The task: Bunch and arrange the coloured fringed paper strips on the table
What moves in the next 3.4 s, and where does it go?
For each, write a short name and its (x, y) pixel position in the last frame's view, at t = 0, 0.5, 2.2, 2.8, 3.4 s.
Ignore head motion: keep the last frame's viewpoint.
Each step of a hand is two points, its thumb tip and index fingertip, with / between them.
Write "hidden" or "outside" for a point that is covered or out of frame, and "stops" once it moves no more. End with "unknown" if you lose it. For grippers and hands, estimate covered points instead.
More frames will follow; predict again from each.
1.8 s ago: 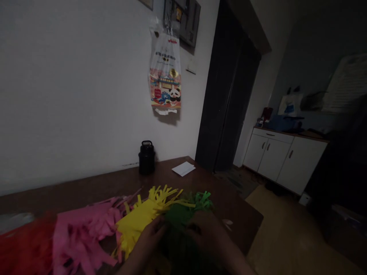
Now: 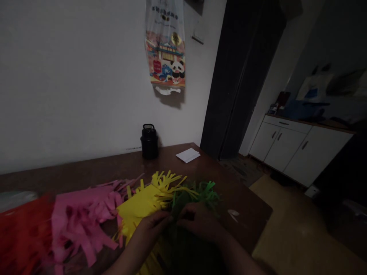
left hand: (174, 217)/(174, 224) (173, 218)/(174, 223) (177, 218)/(178, 222) (174, 219)/(174, 217) (167, 217)/(175, 213)
right hand: (179, 226)/(176, 223) (178, 229)/(179, 224) (177, 227)/(182, 219) (186, 211)/(184, 215) (183, 211)/(177, 210)

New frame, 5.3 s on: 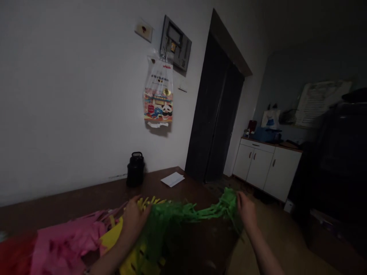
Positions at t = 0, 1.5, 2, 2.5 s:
bunch of green fringed paper: (226, 205) outside stops
right hand: (239, 197)/(234, 194) outside unknown

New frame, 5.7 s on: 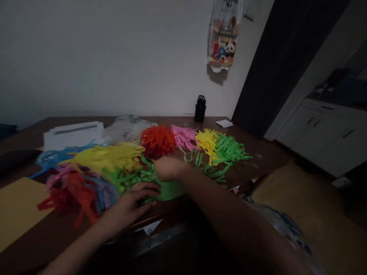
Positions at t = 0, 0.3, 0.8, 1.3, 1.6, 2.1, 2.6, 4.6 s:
green fringed paper sheet: (168, 189) (168, 185) (165, 185) (163, 184) (162, 185) (162, 185) (162, 185) (167, 186)
left hand: (155, 199)/(160, 198) (152, 199)/(157, 202) (149, 200)/(155, 203) (146, 200)/(152, 203) (148, 201)/(151, 203) (148, 201)/(152, 203) (147, 202)/(151, 203) (151, 180)/(154, 183)
right hand: (157, 174)/(157, 174) (179, 199)/(177, 193) (181, 194)/(181, 194) (179, 194)/(179, 196) (173, 202)/(176, 196) (173, 199)/(173, 198) (172, 202)/(172, 199) (180, 178)/(179, 179)

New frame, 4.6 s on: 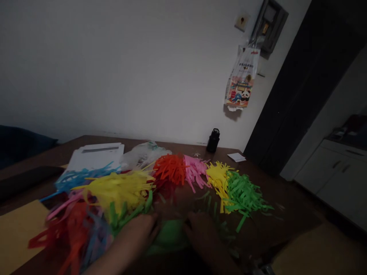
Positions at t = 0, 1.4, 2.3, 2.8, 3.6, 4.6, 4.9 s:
green fringed paper sheet: (171, 235) (177, 231) (169, 235) (169, 236) stops
left hand: (156, 223)/(158, 228) (151, 238)/(162, 247) (157, 248)/(157, 254) (149, 234)/(150, 240) (155, 233)/(155, 246) (157, 240)/(158, 245) (158, 236)/(156, 246)
right hand: (187, 225)/(186, 226) (207, 224)/(202, 230) (178, 242)/(180, 247) (187, 226)/(187, 226) (164, 244)/(166, 247) (169, 242)/(175, 249) (165, 244)/(173, 246)

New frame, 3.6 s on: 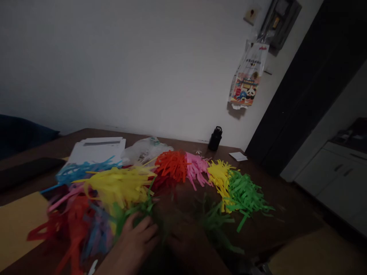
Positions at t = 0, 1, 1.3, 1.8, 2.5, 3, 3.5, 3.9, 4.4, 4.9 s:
left hand: (156, 229)/(155, 242) (158, 236)/(158, 241) (158, 233)/(157, 243) (155, 231)/(152, 241) (146, 230)/(148, 241) (160, 230)/(154, 244) (150, 232)/(151, 243) (151, 233)/(156, 237) (160, 227)/(158, 237) (151, 250)/(175, 242)
right hand: (165, 241)/(166, 244) (169, 239)/(175, 247) (166, 241)/(174, 244) (165, 238)/(171, 241) (165, 235)/(168, 235) (163, 238)/(169, 245) (173, 244)/(177, 249) (179, 240)/(177, 239) (167, 238)/(170, 242) (193, 195)/(191, 202)

